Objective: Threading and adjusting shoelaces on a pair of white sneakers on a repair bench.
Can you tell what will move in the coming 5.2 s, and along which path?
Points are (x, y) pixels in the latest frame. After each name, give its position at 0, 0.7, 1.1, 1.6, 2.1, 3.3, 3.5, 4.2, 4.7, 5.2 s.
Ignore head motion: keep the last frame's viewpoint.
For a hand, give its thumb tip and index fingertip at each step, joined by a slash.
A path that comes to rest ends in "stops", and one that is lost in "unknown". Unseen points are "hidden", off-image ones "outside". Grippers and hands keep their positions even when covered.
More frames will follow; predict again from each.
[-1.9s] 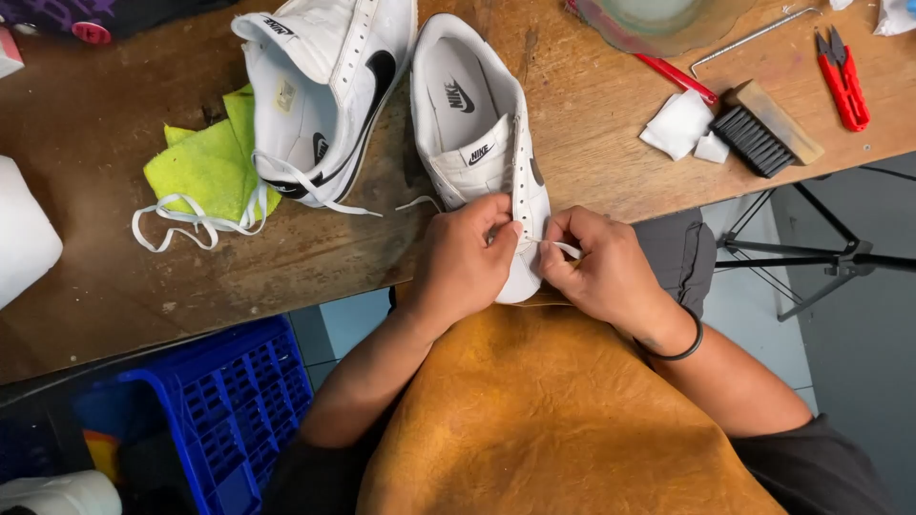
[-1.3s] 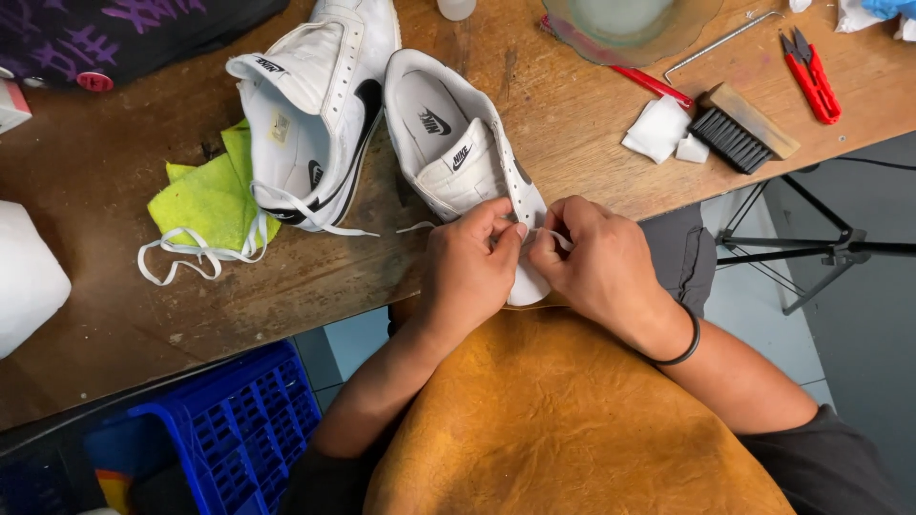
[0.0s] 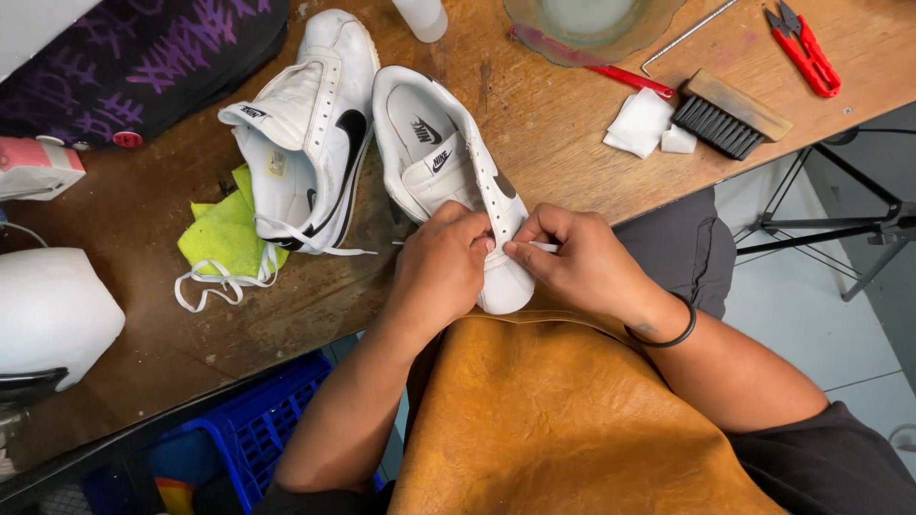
white Nike sneaker being laced: (455, 179) (441, 183) (405, 185) (390, 186) (402, 172) (435, 166) (437, 166) (433, 177) (443, 180) (414, 169)
white shoelace: (527, 248) (482, 269) (482, 269) (482, 269) (482, 269) (482, 269) (482, 269) (496, 222) (512, 237) (376, 166)
small white cleaning pad: (678, 140) (673, 139) (679, 143) (651, 151) (588, 190) (530, 207) hidden hidden hidden hidden
left hand: (486, 243)/(491, 234) (454, 226)/(462, 237) (423, 229)/(434, 238) (404, 236)/(399, 256) (438, 222)/(446, 242) (469, 210)/(478, 233) (484, 217)/(498, 217) (488, 231)/(492, 197) (478, 231)/(482, 194) (261, 146)/(276, 130)
right hand: (517, 249)/(523, 244) (658, 162)/(658, 143) (684, 150)/(683, 135) (635, 154)/(654, 156) (570, 196)/(578, 189) (538, 188)/(529, 201) (641, 131)/(631, 130) (478, 237)/(473, 195) (502, 238)/(498, 228) (478, 195)/(476, 189)

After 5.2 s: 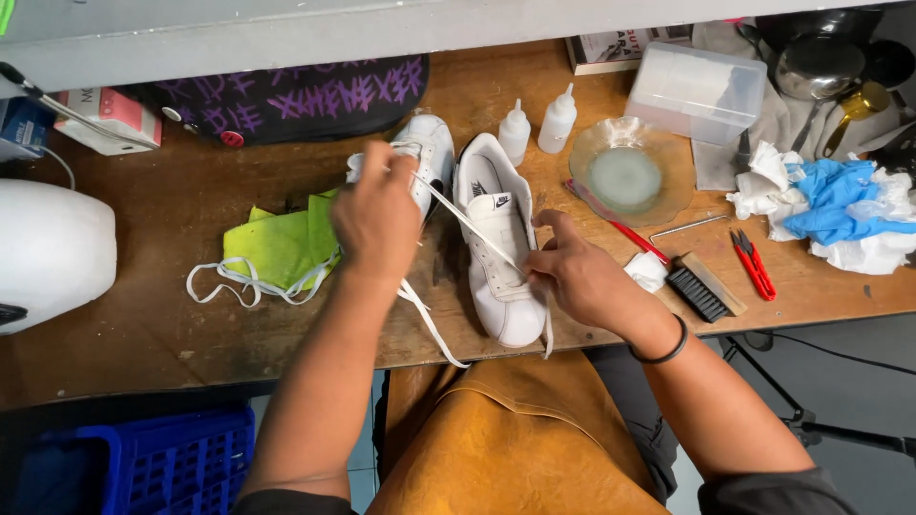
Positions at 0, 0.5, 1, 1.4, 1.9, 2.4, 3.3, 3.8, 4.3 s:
white Nike sneaker being laced: (501, 240) (482, 236) (469, 224) (469, 224) (469, 224) (476, 229) stops
white shoelace: (469, 229) (442, 224) (449, 277) (473, 274) (456, 283) (455, 285) (454, 287) (462, 292) (461, 292)
left hand: (397, 182)/(411, 176) (444, 204)/(464, 200) (439, 237)/(462, 194) (499, 282)/(510, 263) (468, 291)/(470, 295) (465, 291)/(464, 289) (460, 298)/(455, 304) (467, 302)/(462, 311) (474, 305)/(464, 315)
right hand: (533, 278)/(532, 273) (498, 301)/(484, 290) (606, 261)/(602, 275) (533, 298)/(534, 306) (501, 287)/(499, 293) (497, 284)/(490, 276) (500, 287)/(488, 282) (496, 291)/(489, 286) (491, 286)/(479, 286)

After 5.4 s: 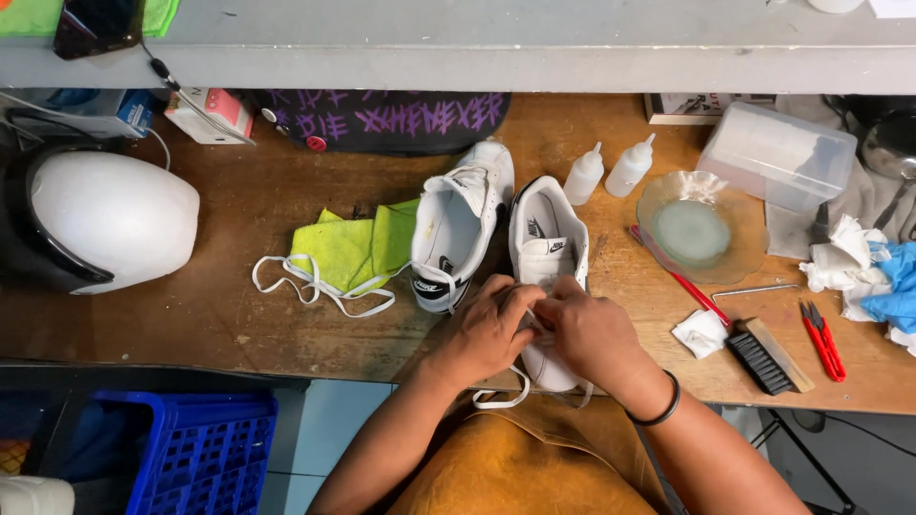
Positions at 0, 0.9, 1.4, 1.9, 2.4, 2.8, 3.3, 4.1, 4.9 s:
white Nike sneaker being laced: (548, 272) (565, 286) (561, 279) stops
white shoelace: (518, 372) (554, 337) (568, 295) (566, 290) (560, 285) (563, 289) (563, 290) (567, 310) (575, 319)
left hand: (531, 334)/(541, 294) (570, 327)/(564, 289) (562, 299)/(571, 300) (558, 285)/(566, 293) (560, 286)/(565, 288) (566, 283)/(566, 278) (564, 279)/(567, 273) (571, 299)/(577, 303) (584, 317)/(583, 314)
right hand: (553, 319)/(544, 324) (581, 299)/(567, 304) (583, 302)/(586, 296) (575, 303)/(577, 296) (568, 306)/(565, 308) (567, 304)/(572, 301) (569, 311)/(574, 310) (573, 298)/(571, 298) (586, 302)/(586, 314)

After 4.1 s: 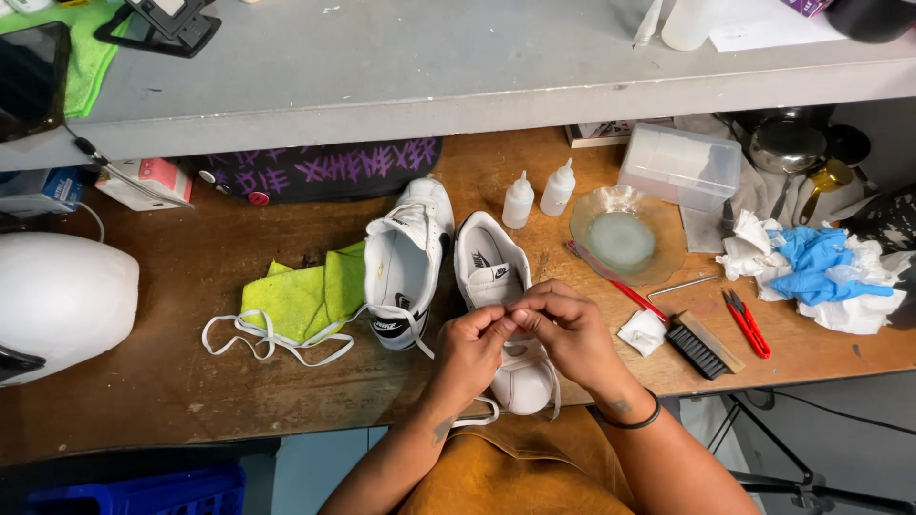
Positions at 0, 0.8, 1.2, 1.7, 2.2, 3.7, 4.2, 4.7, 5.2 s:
white Nike sneaker being laced: (501, 298) (501, 298) (501, 298) (504, 313) (526, 321) (537, 336) (488, 352) (476, 352) (484, 353)
white shoelace: (511, 326) (517, 333) (517, 335) (517, 331) (483, 291) (558, 351) (431, 345) (346, 335) (319, 335)
left hand: (515, 315)/(521, 318) (526, 330)/(526, 327) (495, 301)/(487, 310) (496, 291)/(491, 299) (414, 252)/(417, 263) (517, 334)/(514, 324) (324, 342)/(334, 352) (58, 346)/(60, 342) (4, 337)/outside
right hand: (513, 314)/(511, 314) (523, 316)/(524, 327) (521, 389)/(522, 389) (530, 404)/(515, 377) (599, 396)/(575, 377) (599, 373)/(617, 344) (547, 331)/(554, 298) (543, 325)/(542, 304) (554, 334)/(554, 313)

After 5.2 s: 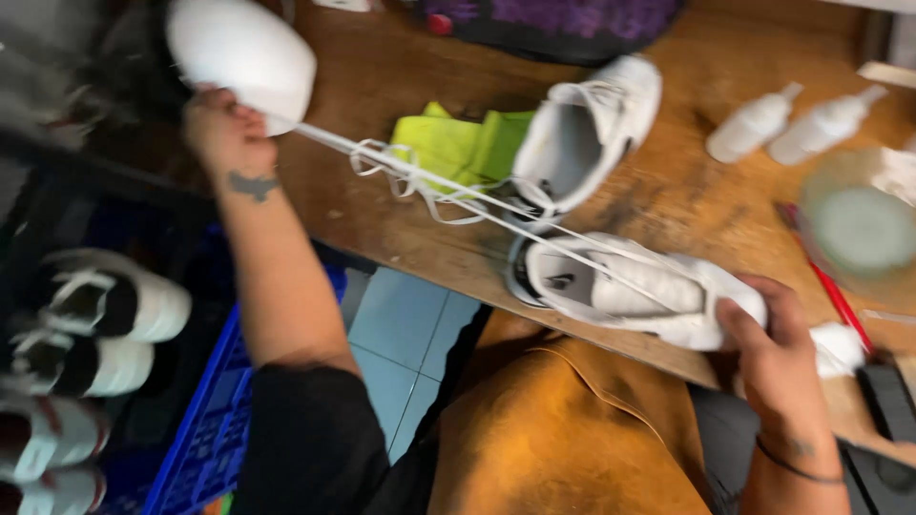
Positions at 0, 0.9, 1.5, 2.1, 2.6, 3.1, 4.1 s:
white Nike sneaker being laced: (637, 290) (637, 307) (676, 298) (674, 305) (719, 281) stops
white shoelace: (458, 196) (467, 206) (515, 203) (604, 276) (650, 267) (736, 392) (850, 279)
left hand: (220, 89)/(214, 90) (198, 109)/(215, 103) (359, 80)/(374, 91) (602, 283)/(604, 283) (630, 208)/(635, 207) (597, 403)/(605, 364) (733, 354)/(744, 328)
right hand: (728, 307)/(740, 284) (725, 333)/(741, 312) (743, 331)/(758, 312) (724, 365)/(744, 358) (663, 393)/(671, 392) (609, 404)/(613, 372) (880, 342)/(866, 318)

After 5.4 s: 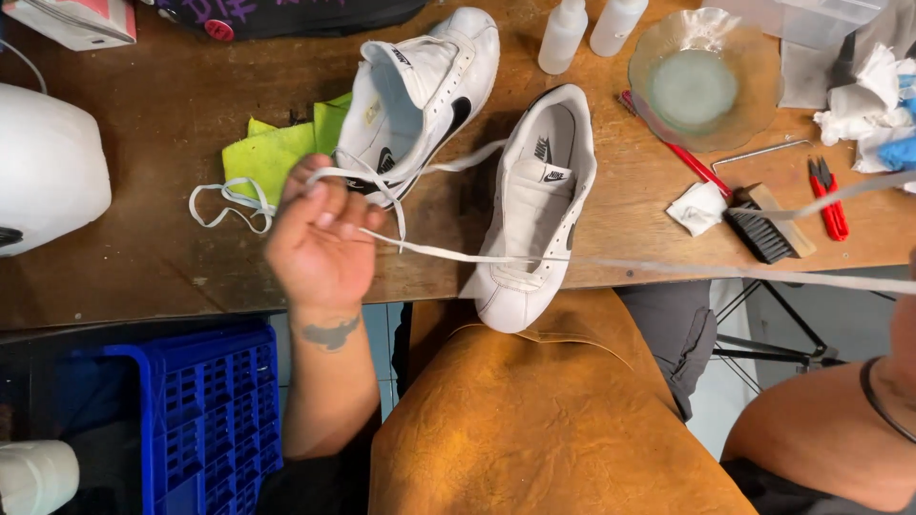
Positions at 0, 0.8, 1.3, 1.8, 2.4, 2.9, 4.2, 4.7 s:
white shoelace: (522, 260) (542, 258) (543, 260) (541, 257) (624, 317) (594, 270) (571, 264) (571, 260)
left hand: (327, 198)/(325, 168) (505, 275)/(499, 275) (495, 262)/(493, 277) (422, 233)/(417, 233) (613, 290)/(635, 277) (514, 222)/(543, 193) (565, 249)/(565, 244) (567, 247)/(567, 248)

